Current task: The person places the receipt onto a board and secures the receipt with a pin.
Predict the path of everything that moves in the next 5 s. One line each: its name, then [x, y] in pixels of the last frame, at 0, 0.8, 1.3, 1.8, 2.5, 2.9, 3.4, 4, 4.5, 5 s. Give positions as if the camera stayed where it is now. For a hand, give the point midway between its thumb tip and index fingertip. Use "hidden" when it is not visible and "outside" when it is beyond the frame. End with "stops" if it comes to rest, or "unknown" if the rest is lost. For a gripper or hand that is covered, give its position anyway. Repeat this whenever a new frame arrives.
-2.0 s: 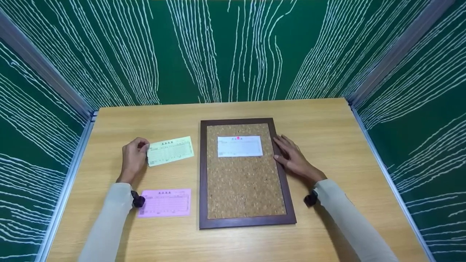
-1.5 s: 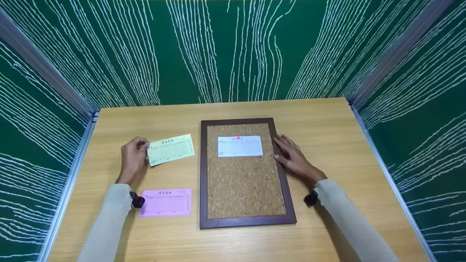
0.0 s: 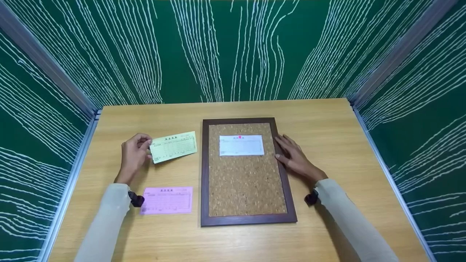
light green paper receipt: [173, 147] [177, 146] [181, 146] [185, 146] [192, 146] [196, 145] [203, 145] [211, 146] [216, 147] [222, 147]
left hand: [161, 139] [165, 139] [168, 138] [172, 138] [178, 136] [183, 136] [189, 135] [196, 135] [201, 136] [207, 138]
right hand: [285, 144] [285, 144] [286, 142] [282, 144] [269, 146] [260, 148] [254, 149] [246, 148] [247, 153] [253, 153]

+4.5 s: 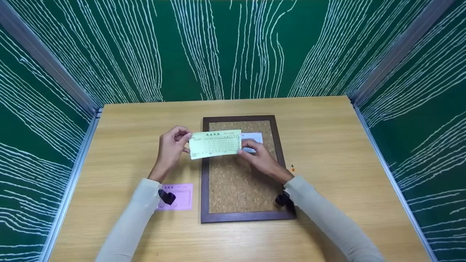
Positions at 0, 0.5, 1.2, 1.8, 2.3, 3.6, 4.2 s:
light green paper receipt: [216, 144] [221, 144] [233, 152] [239, 154] [243, 157] [243, 161] [243, 163]
left hand: [201, 133] [207, 135] [220, 141] [226, 143] [229, 145] [231, 149] [231, 151]
right hand: [247, 150] [253, 150] [265, 157] [271, 160] [275, 163] [275, 169] [276, 171]

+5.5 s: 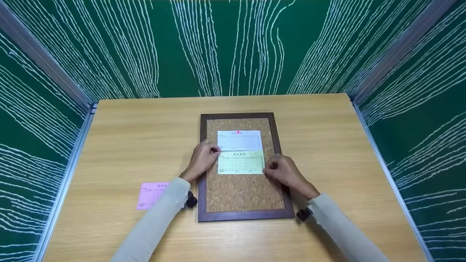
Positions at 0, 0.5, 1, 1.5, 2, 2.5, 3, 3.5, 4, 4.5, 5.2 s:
right hand: [274, 170] [274, 170] [275, 170] [274, 169] [273, 168] [273, 167] [274, 165] [279, 161] [286, 159] [290, 159] [294, 159]

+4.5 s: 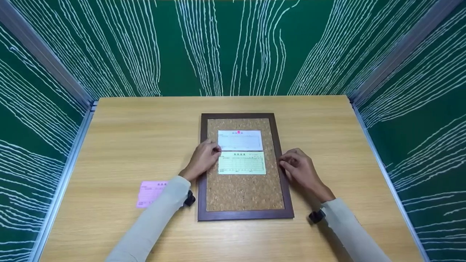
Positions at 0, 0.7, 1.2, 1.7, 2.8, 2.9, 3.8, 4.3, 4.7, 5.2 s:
left hand: [230, 151] [231, 152] [232, 153] [231, 156] [231, 159] stops
right hand: [290, 159] [294, 160] [296, 160] [298, 161] [300, 164] stops

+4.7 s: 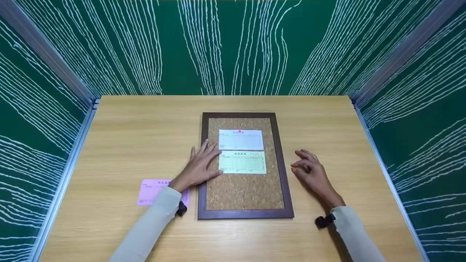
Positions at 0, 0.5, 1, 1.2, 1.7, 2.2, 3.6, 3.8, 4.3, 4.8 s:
orange push pin: [293, 169] [293, 168] [293, 168] [292, 167] [292, 164] [290, 161] [280, 158] [279, 156] [277, 153] [273, 151]
right hand: [302, 167] [302, 166] [302, 166] [303, 164] [304, 161] [300, 159] [290, 156] [288, 155] [288, 151] [284, 150]

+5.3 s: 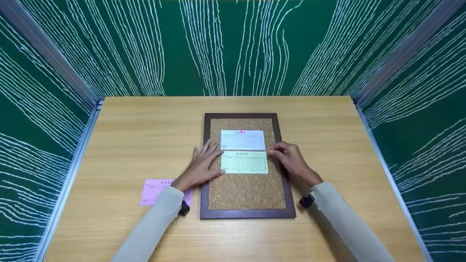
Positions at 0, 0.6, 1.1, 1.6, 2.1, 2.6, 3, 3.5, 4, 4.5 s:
orange push pin: [269, 151] [262, 152] [255, 151] [250, 151] [247, 152] [245, 152] stops
right hand: [279, 150] [270, 150] [264, 150] [259, 150] [256, 150] stops

